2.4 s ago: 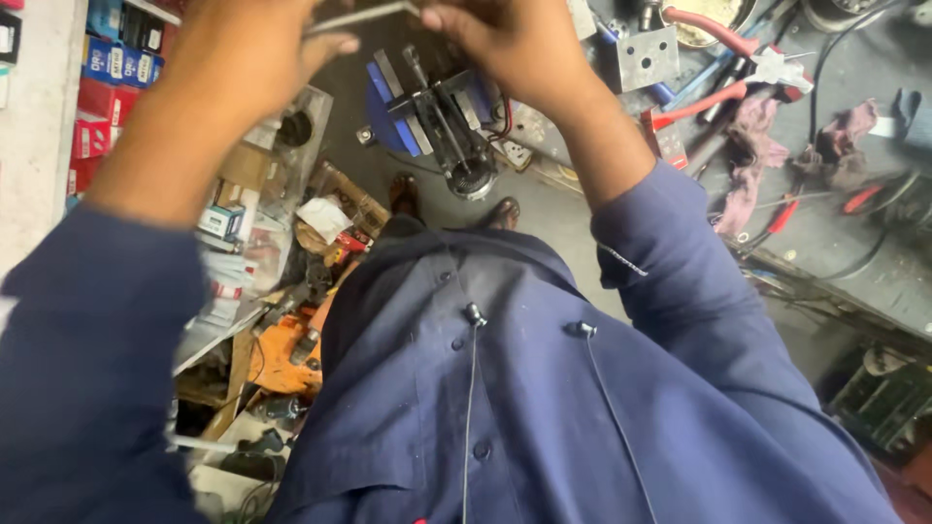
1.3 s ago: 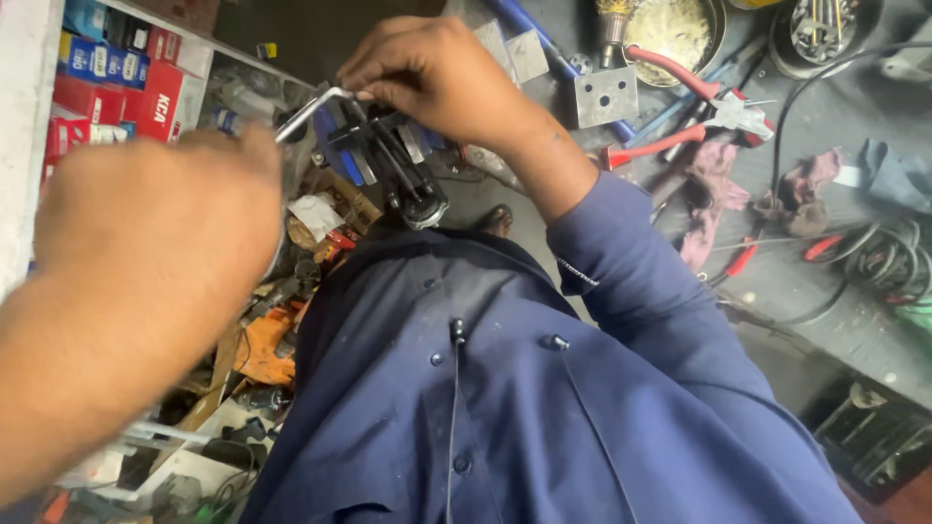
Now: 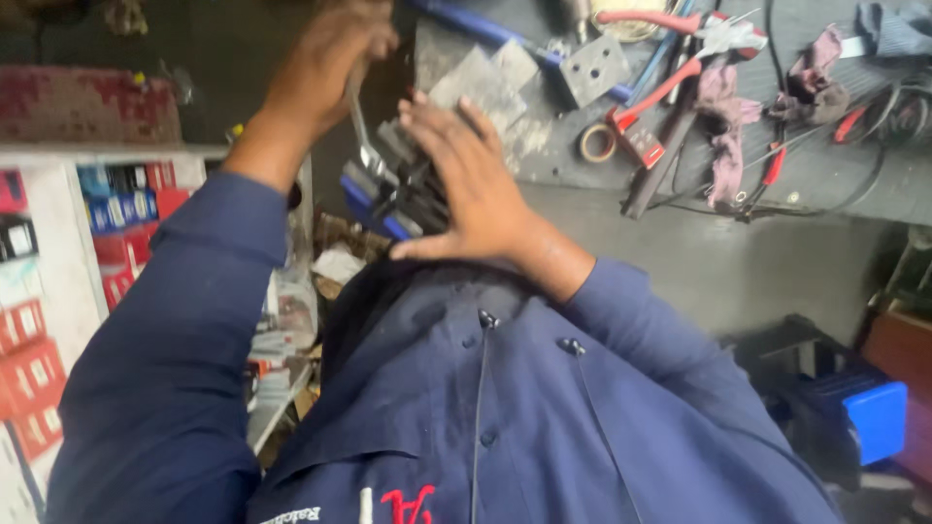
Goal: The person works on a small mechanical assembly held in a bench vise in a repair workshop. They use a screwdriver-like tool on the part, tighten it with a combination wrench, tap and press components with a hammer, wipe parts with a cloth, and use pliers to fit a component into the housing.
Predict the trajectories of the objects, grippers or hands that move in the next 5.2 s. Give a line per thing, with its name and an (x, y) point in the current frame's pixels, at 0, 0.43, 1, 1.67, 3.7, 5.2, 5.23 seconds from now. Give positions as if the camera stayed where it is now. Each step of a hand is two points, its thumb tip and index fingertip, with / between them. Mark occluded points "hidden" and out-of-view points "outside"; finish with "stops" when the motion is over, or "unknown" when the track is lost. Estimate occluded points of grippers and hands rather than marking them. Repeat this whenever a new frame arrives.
silver ring wrench: (354, 90) (289, 89) (306, 224) (295, 277) (327, 84) (277, 254) (273, 249)
left hand: (377, 49)/(385, 45) (301, 131)/(271, 103) (288, 296)/(276, 235) (296, 298)/(259, 330) (300, 94)/(318, 66) (260, 231)/(245, 263) (256, 213)/(245, 247)
right hand: (394, 250)/(410, 121) (392, 122)/(370, 69) (380, 140)/(363, 134) (394, 174)/(369, 141) (392, 153)/(375, 119) (373, 233)/(376, 83) (371, 233)/(376, 85)

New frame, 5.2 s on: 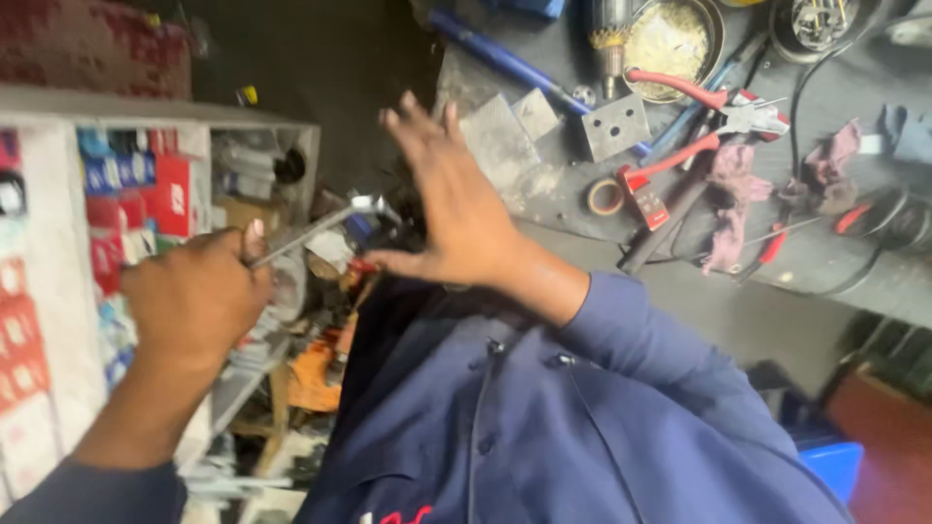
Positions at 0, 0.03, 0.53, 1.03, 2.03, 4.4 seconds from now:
silver ring wrench: (269, 255) (266, 249) (394, 100) (334, 68) (306, 255) hidden
left hand: (256, 231)/(236, 259) (254, 212)/(239, 244) (443, 59)/(432, 45) (337, 95)/(317, 69) (308, 281)/(291, 290) (331, 131)/(330, 115)
right hand: (368, 260)/(393, 120) (366, 259)/(393, 120) (364, 262)/(418, 142) (391, 197)/(409, 115) (387, 185)/(366, 177) (426, 181)/(414, 127)

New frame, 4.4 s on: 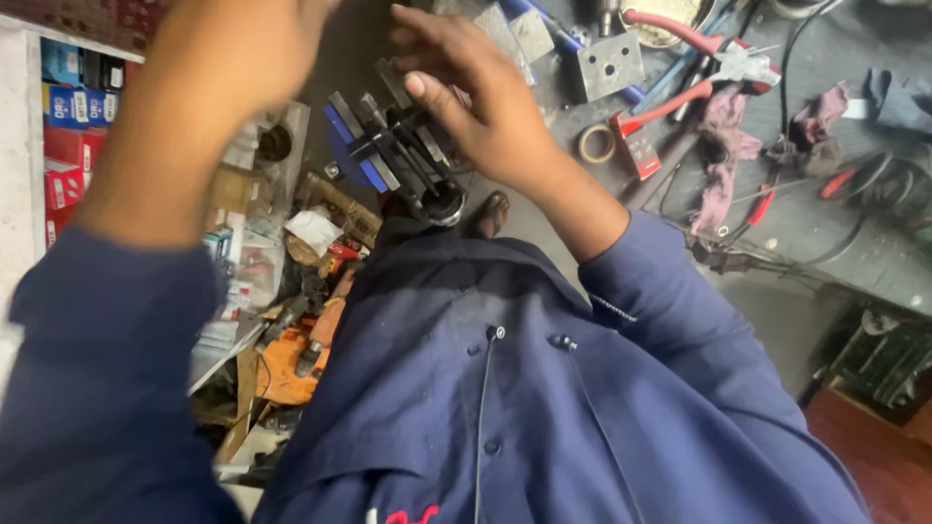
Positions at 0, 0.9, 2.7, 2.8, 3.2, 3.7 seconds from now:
silver ring wrench: hidden (265, 177) hidden hidden (265, 150) hidden
left hand: (314, 27)/(315, 15) (300, 170)/(293, 153) unknown
right hand: (412, 88)/(403, 21) (388, 90)/(363, 73) (374, 140)/(406, 37) (396, 93)/(407, 3) (372, 83)/(354, 59) (375, 87)/(365, 71)

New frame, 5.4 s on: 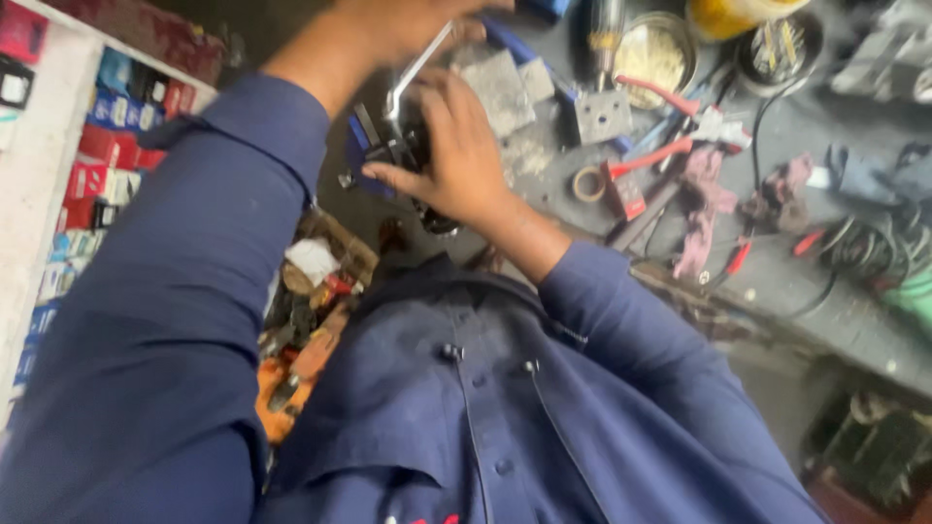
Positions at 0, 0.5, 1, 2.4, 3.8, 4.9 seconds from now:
silver ring wrench: (434, 44) (403, 33) (374, 23) (276, 159) (282, 224) outside
right hand: (372, 170)/(407, 92) (383, 173)/(402, 94) (376, 167)/(404, 78) (381, 168)/(378, 89) (380, 180)/(427, 83) (380, 178)/(435, 82)

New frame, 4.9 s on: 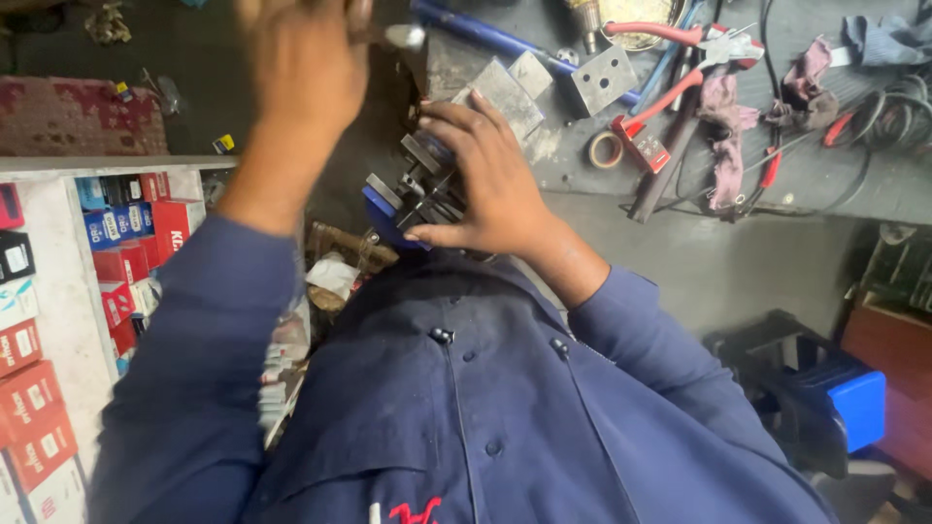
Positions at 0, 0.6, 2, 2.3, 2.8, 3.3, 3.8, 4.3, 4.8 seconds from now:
silver ring wrench: (328, 26) (308, 220) (319, 274) (303, 266) (284, 274) (387, 109) (340, 274) (420, 133) (332, 271)
left hand: (361, 12)/(342, 17) (289, 259)/(304, 184) (307, 301)/(302, 261) (295, 292)/(294, 255) (194, 295)/(227, 280) outside/(448, 23) (261, 345)/(276, 305) (473, 57)/(477, 83) (295, 318)/(296, 280)
right hand: (409, 232)/(432, 119) (405, 159)/(390, 147) (418, 203)/(416, 187) (411, 195)/(407, 179) (409, 254)/(431, 116) (401, 239)/(429, 128) (435, 243)/(449, 141) (443, 274)/(448, 227) (474, 280)/(473, 234)

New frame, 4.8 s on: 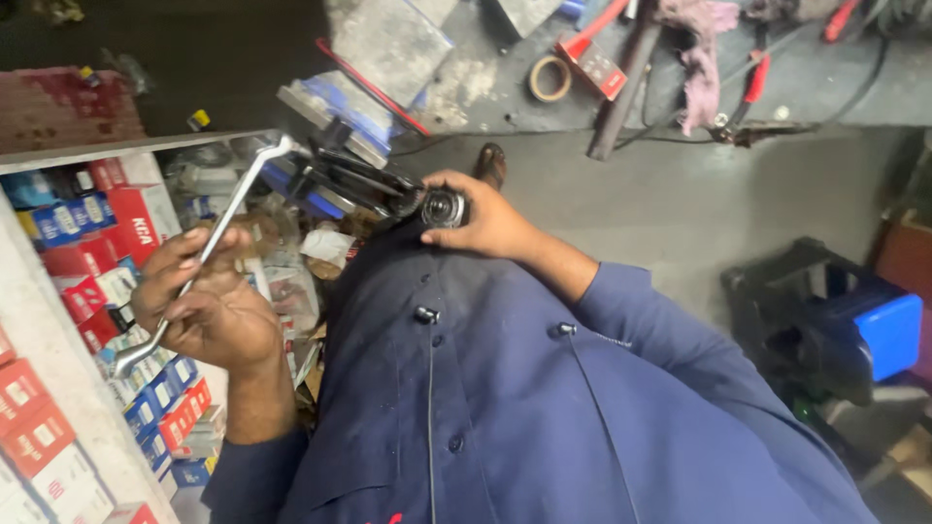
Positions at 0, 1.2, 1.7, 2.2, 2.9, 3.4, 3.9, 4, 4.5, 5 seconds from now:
silver ring wrench: (207, 250) hidden outside outside stops
black bearing puller: (354, 178) (354, 178) (354, 178) (354, 178) (336, 156) (350, 170) (457, 241) (489, 257) (703, 137) (871, 30)
round metal bearing assembly: (443, 208) (791, 8) outside stops
steel vise handle: hidden hidden hidden hidden (300, 292) (367, 230) hidden hidden hidden hidden
left hand: (176, 306)/(184, 262) (282, 268)/(260, 269) (656, 118)/(712, 84) (298, 205)/(282, 177) (256, 275)/(327, 209) (376, 253)/(387, 244) (372, 256)/(377, 242) (417, 281)/(425, 233) (660, 106)/(660, 59) (781, 19)/outside
right hand: (426, 240)/(421, 189) (760, 10)/outside (737, 89)/(795, 68) (445, 222)/(426, 129) (361, 211)/(368, 169) (378, 223)/(381, 180) (459, 280)/(466, 237) (478, 289)/(491, 247) (690, 181)/(698, 140) (822, 95)/(799, 75)

